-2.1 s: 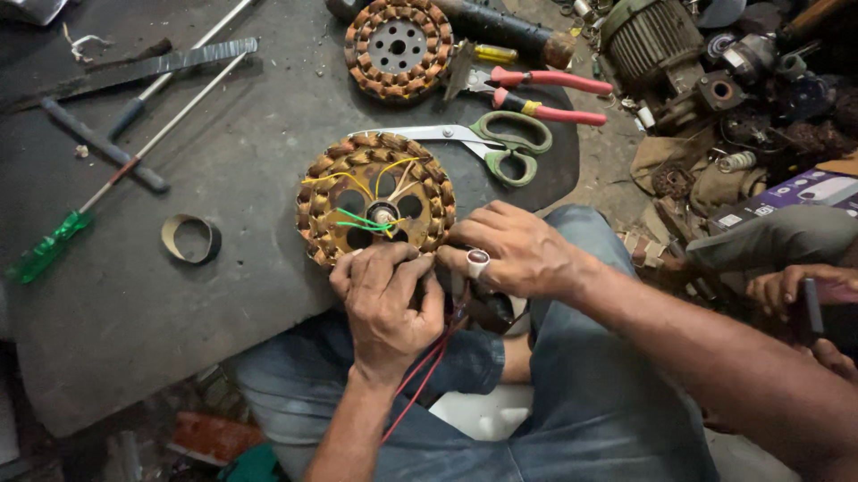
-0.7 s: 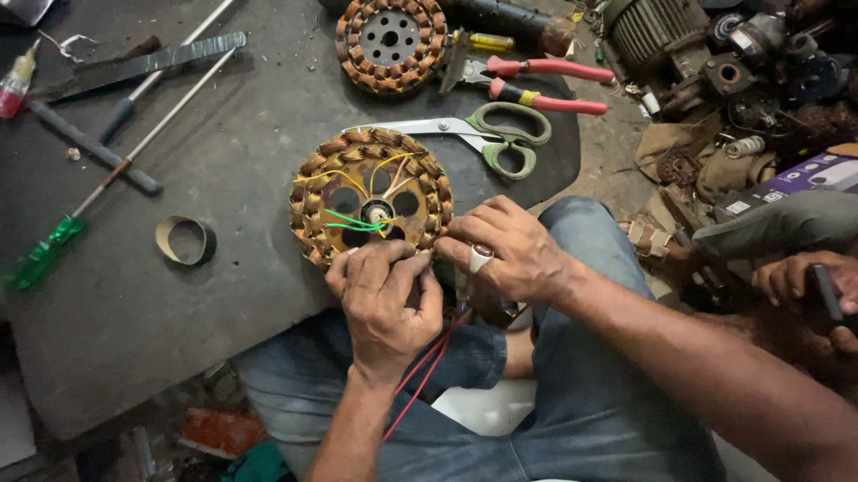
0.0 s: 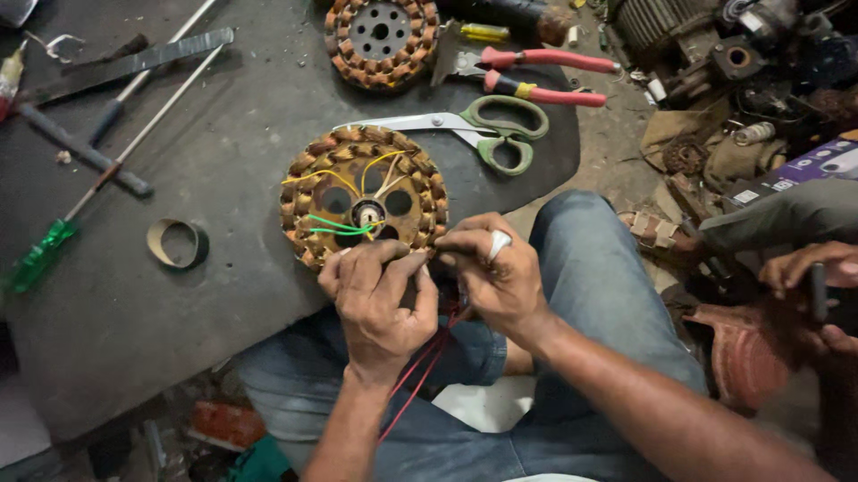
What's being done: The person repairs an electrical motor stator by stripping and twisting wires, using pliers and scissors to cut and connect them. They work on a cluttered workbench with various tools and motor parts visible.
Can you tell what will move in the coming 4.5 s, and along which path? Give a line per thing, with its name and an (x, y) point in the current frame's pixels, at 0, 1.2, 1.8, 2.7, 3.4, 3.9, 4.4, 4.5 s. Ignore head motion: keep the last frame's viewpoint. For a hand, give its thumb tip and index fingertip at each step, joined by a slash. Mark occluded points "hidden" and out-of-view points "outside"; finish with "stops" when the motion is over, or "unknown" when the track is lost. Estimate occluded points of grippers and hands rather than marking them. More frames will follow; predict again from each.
large copper-wound stator with coloured leads: (365, 204) (364, 204) (361, 206) (359, 210) (365, 210) (348, 205) stops
left hand: (422, 271)/(420, 256) (423, 268)/(420, 258) (421, 269)/(418, 259) (413, 287)/(394, 264) (372, 209)/(349, 188) (329, 185)/(312, 168) (316, 216)/(327, 180) (328, 222)/(334, 184)
right hand: (450, 260)/(445, 244) (441, 266)/(433, 250) (446, 275)/(430, 251) (454, 271)/(450, 225) (493, 224)/(489, 214) (508, 227)/(507, 216) (764, 293)/(732, 300) (811, 297)/(775, 307)

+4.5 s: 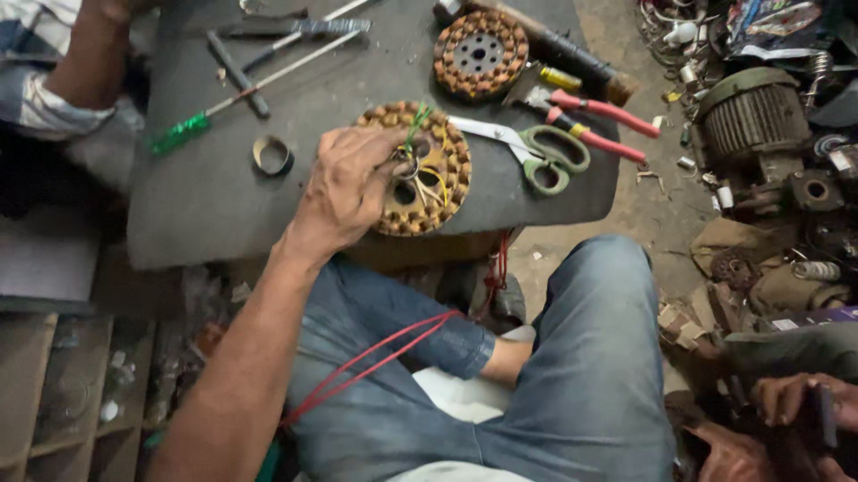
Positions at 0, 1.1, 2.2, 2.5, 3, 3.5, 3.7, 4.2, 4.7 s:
pair of red wire leads: (375, 357) (348, 377) (376, 333) (419, 329) (437, 331) (453, 333) (460, 334) (462, 342) (455, 348)
left hand: (392, 162)/(406, 134) (347, 405)/(380, 401) (384, 372)/(391, 325) (424, 339)/(432, 331) (393, 299)/(391, 279) (415, 286)/(416, 279) (418, 284)/(418, 278) (421, 289)/(420, 283) (414, 291)/(415, 284)
right hand: (815, 412)/(777, 415) (363, 380)/(343, 360) (401, 356)/(388, 344) (438, 369)/(434, 342) (524, 276)/(524, 247) (511, 287)/(499, 270) (511, 284)/(501, 267) (516, 290)/(507, 271) (509, 288)/(500, 271)

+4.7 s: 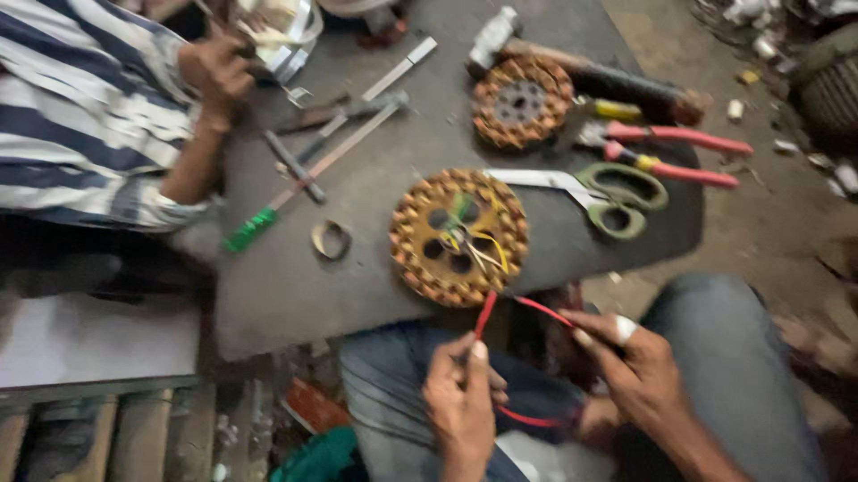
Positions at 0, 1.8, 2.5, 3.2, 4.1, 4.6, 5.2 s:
large copper-wound stator with coloured leads: (459, 237) (459, 237) (476, 235) (476, 210) (474, 239) (479, 220) (473, 218)
pair of red wire leads: (530, 420) (465, 407) (480, 389) stops
short flat dark abrasive strip: (572, 126) (572, 126) (572, 126) (572, 126) (532, 101) (531, 84) (494, 73)
right hand: (581, 337)/(569, 319) outside (624, 314)/(601, 283) (608, 217)/(601, 181) (553, 123)/(556, 73) (546, 105)/(555, 65) (534, 97)/(568, 46)

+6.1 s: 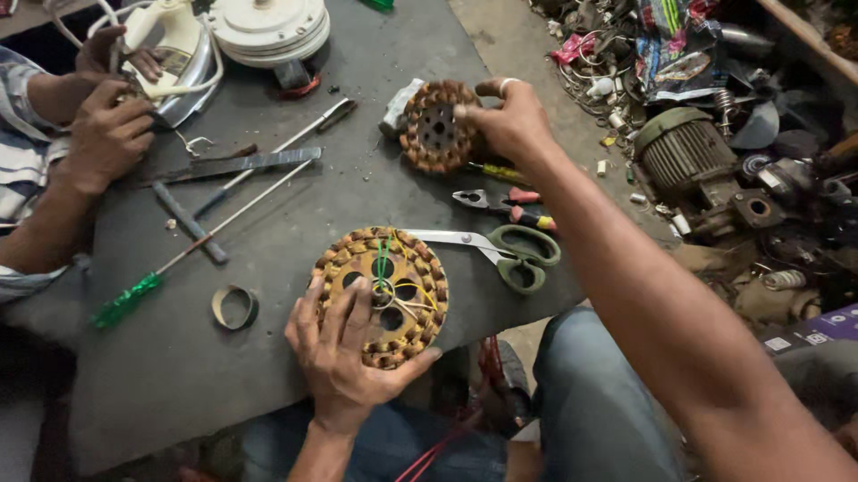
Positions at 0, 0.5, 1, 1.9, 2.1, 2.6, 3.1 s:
large copper-wound stator with coloured leads: (379, 296) (372, 298) (374, 289) (382, 279) (382, 279) (383, 278) (377, 282)
small copper-wound stator with grey core: (440, 127) (435, 157) stops
small yellow-handled screwdriver: (501, 173) (484, 179) (505, 222) (547, 307) (544, 316) (504, 327) (500, 315)
green-handled scissors: (492, 248) (492, 248) (477, 238) (489, 227) stops
left hand: (434, 352)/(368, 281) (431, 360)/(356, 283) (429, 346)/(360, 276) (439, 344)/(367, 273) (441, 344)/(368, 278) (440, 342)/(378, 294) (423, 346)/(426, 336)
right hand: (462, 114)/(473, 93) (503, 174)/(505, 163) (480, 237)/(464, 216) (539, 311)/(547, 290) (529, 317)/(536, 303) (508, 342)/(495, 314) (501, 332)/(477, 314)

